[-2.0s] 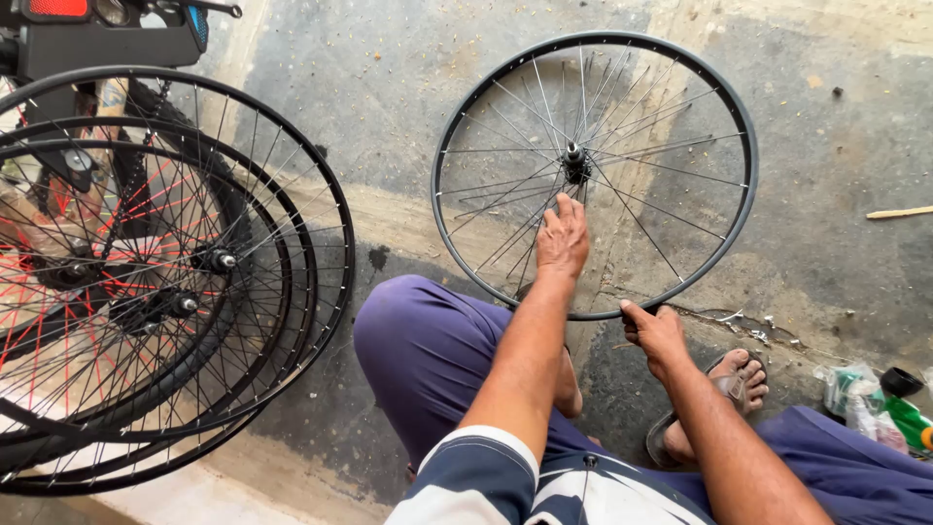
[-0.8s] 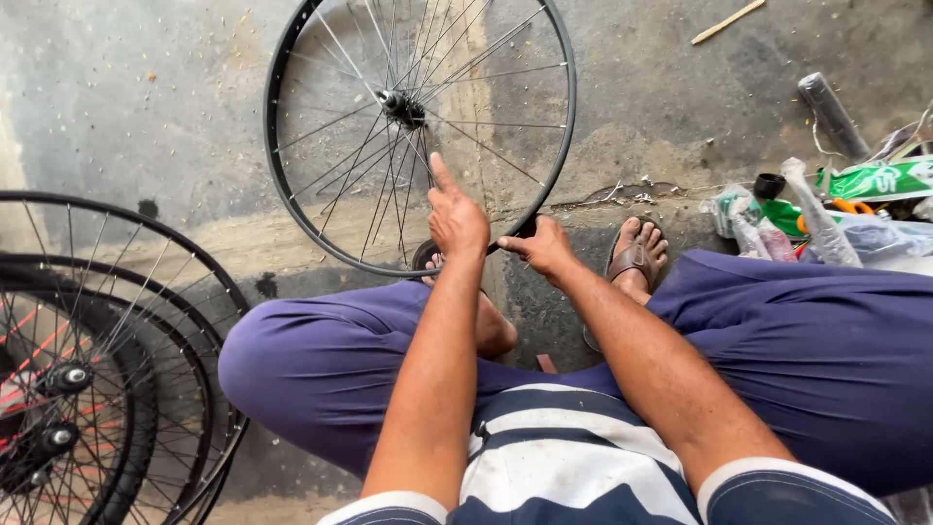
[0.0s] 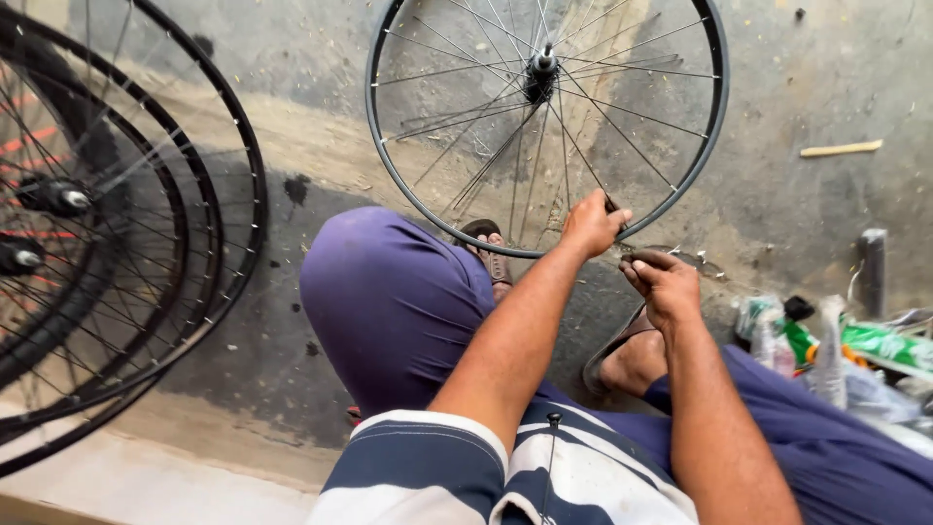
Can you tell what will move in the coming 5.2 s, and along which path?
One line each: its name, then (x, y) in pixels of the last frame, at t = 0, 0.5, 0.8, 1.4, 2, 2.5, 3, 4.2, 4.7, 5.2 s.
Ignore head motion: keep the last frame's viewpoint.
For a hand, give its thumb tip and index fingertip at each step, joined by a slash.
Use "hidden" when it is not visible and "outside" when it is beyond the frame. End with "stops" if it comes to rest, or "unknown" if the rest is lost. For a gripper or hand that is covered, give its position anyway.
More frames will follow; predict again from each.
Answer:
black spoked bicycle wheel: (544, 80) (543, 92) (546, 93) (541, 89) (525, 94) (515, 95) (516, 96) (518, 92) stops
left hand: (631, 208)/(610, 206) (646, 210)/(626, 206) (650, 210)/(631, 208) (644, 207)/(631, 204) (625, 228)/(635, 199) (614, 224)/(624, 204) (612, 219)/(624, 207) (615, 220)/(629, 208) (614, 222)/(626, 210) (625, 210)/(631, 192)
right hand: (639, 264)/(636, 255) (683, 242)/(685, 236) (666, 244)/(672, 234) (656, 235)/(661, 227) (632, 238)/(638, 229) (615, 237)/(624, 229) (649, 256)/(658, 255) (700, 285)/(709, 287) (755, 254)/(759, 256) (726, 241)/(728, 240)

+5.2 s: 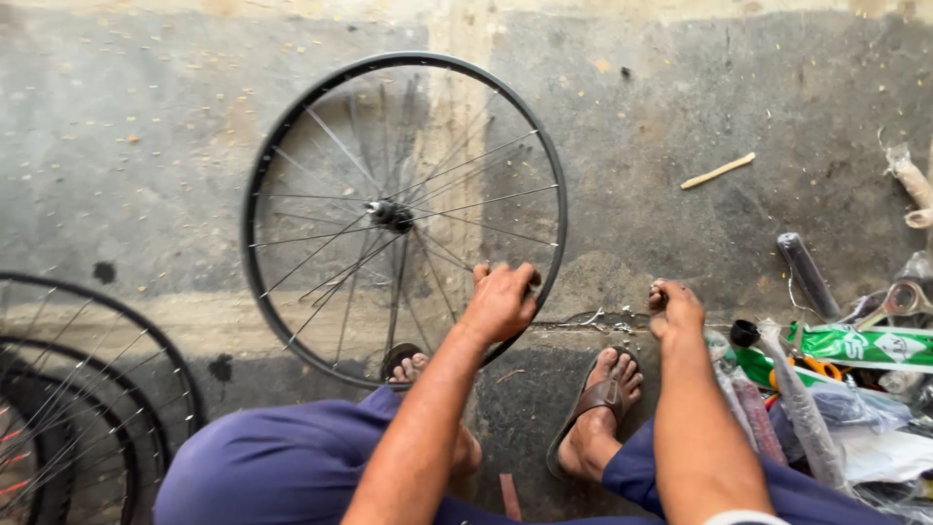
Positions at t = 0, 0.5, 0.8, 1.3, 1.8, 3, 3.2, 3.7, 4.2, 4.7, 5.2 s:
black spoked bicycle wheel: (398, 217) (415, 203) (421, 197) (437, 196) (441, 196) (425, 201) (428, 200) (429, 198) (429, 199) (412, 209) (407, 213)
left hand: (532, 293)/(533, 275) (521, 289)/(513, 282) (524, 306)/(513, 296) (556, 289)/(551, 284) (557, 292)/(554, 287) (559, 290)/(548, 274) (562, 300)/(565, 278) (558, 293)/(563, 268) (557, 297)/(566, 274) (535, 307)/(546, 286) (525, 315)/(537, 294)
right hand: (660, 274)/(662, 272) (605, 255)/(595, 248) (570, 309)/(566, 300) (583, 307)/(585, 298) (578, 314)/(581, 306) (571, 301)/(572, 296) (567, 300)/(573, 292) (560, 310)/(566, 299) (556, 312)/(562, 302) (559, 333)/(557, 323) (615, 319)/(622, 309)

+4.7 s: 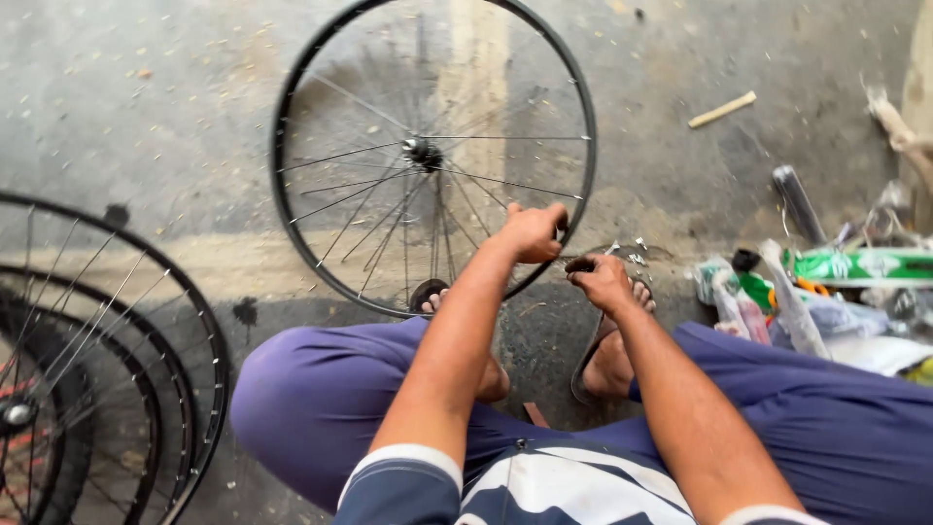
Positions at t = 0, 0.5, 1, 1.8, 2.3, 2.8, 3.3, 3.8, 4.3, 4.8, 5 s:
black spoked bicycle wheel: (430, 153) (425, 157) (411, 151) (479, 107) (566, 190) (579, 193) (595, 184) (582, 178) (574, 104) (598, 83) (569, 102)
left hand: (552, 247)/(562, 227) (544, 253)/(554, 234) (531, 227)/(533, 213) (510, 20)/outside (506, 48)/(481, 40) (560, 79)/(543, 45) (625, 120)/(576, 59) (618, 98)/(568, 41) (539, 211)/(540, 166) (551, 170)/(555, 151) (540, 134)/(541, 131)
right hand: (572, 273)/(570, 265) (621, 262)/(627, 253) (637, 208)/(646, 187) (636, 287)/(641, 259) (630, 297)/(637, 272) (631, 242)/(638, 206) (527, 208)/(525, 187) (653, 174)/(654, 172) (558, 188)/(563, 165) (583, 170)/(592, 150) (629, 181)/(636, 170)

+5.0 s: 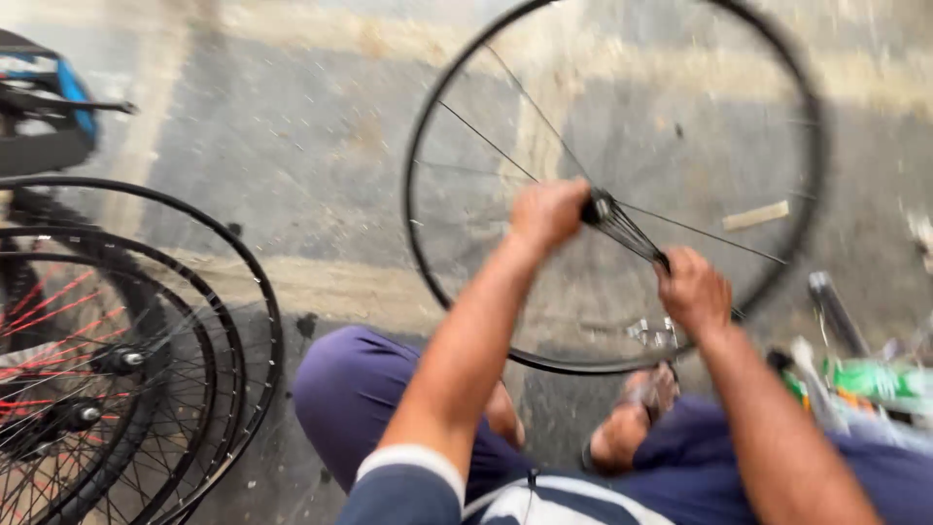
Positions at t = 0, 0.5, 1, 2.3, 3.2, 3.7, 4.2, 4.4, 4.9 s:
black spoked bicycle wheel: (608, 190) (547, 238) (543, 219) (551, 268) (550, 211) (552, 214) (557, 220) stops
left hand: (579, 212)/(580, 209) (540, 217)/(540, 216) (548, 189)/(560, 184) (532, 220)/(525, 198) (557, 228)/(542, 219) (539, 269)/(537, 280) (551, 278)/(555, 283) stops
right hand: (658, 263)/(665, 254) (631, 289)/(630, 277) (556, 324)/(584, 303) unknown

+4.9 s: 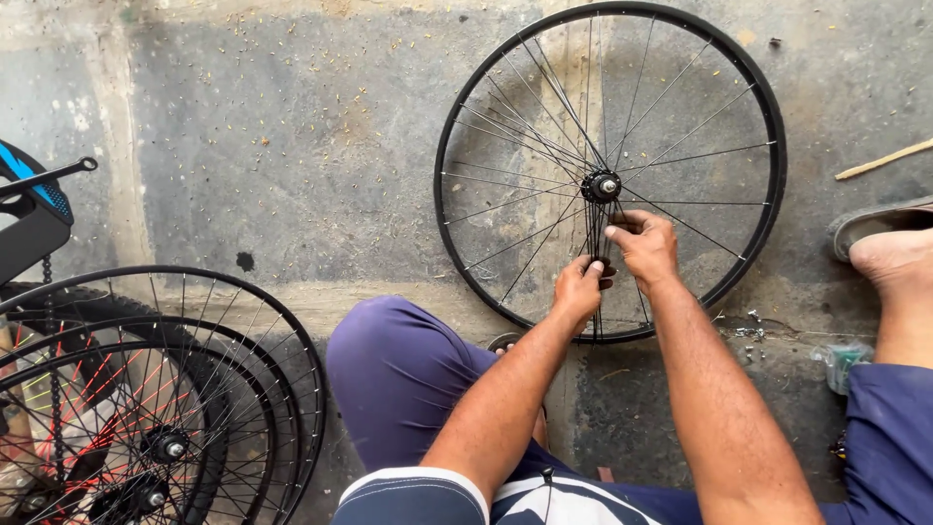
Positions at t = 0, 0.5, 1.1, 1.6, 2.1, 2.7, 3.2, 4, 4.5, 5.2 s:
black spoked bicycle wheel: (604, 182) (603, 183) (603, 181) (603, 179) (601, 178) (605, 178) (606, 178) (575, 178) (591, 159) (577, 167)
left hand: (600, 261)/(608, 261) (590, 262)/(591, 258) (592, 259)/(588, 258) (569, 249)/(554, 235) (605, 243)/(614, 255) (622, 261)/(601, 252) (625, 263)/(606, 254) (605, 299)/(589, 280) (619, 300)/(608, 284) (590, 301)/(583, 282)
right hand: (609, 228)/(614, 214) (615, 232)/(627, 221) (603, 240)/(610, 228) (597, 247)/(621, 229) (604, 321)/(599, 324) (690, 315)/(707, 313) (697, 318)/(715, 316) (665, 312)/(679, 311) (778, 390)/(817, 369) (758, 401)/(805, 383)

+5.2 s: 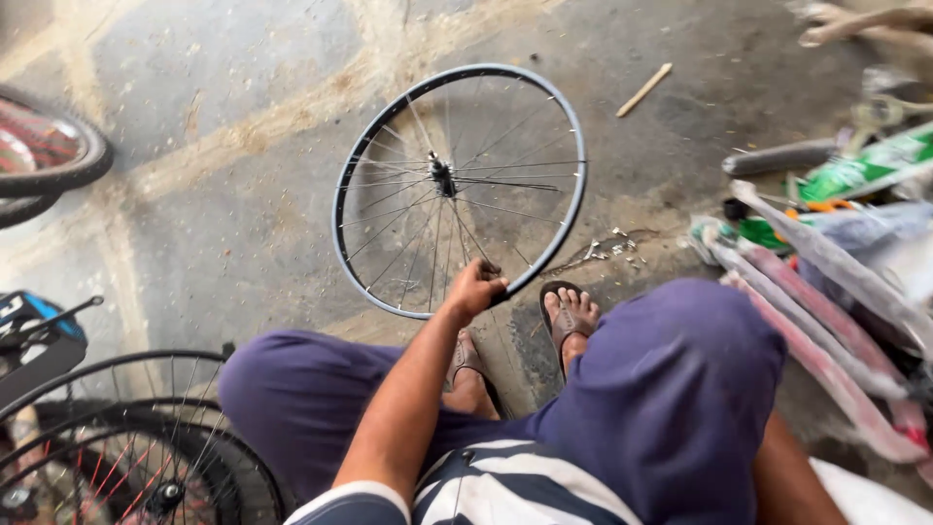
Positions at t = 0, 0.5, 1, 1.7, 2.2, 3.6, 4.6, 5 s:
black spoked bicycle wheel: (453, 185) (470, 196) (467, 194) (464, 192) (463, 190) (462, 189) (453, 184) (477, 182)
pile of small silver spoke nipples: (611, 248) (598, 250) hidden hidden (641, 280) (648, 281) stops
left hand: (507, 281)/(500, 270) (532, 292)/(521, 284) (527, 294)/(514, 284) (530, 295)/(520, 290) (530, 294)/(520, 288) (523, 297)/(513, 288) (550, 230)/(535, 225) (577, 250)/(563, 246)
right hand: (680, 309)/(711, 279) (598, 269)/(612, 226) (631, 289)/(607, 263) (637, 276)/(621, 260) (652, 281)/(643, 273) (672, 289)/(671, 283) (648, 192)/(651, 175) (597, 281)/(599, 271)

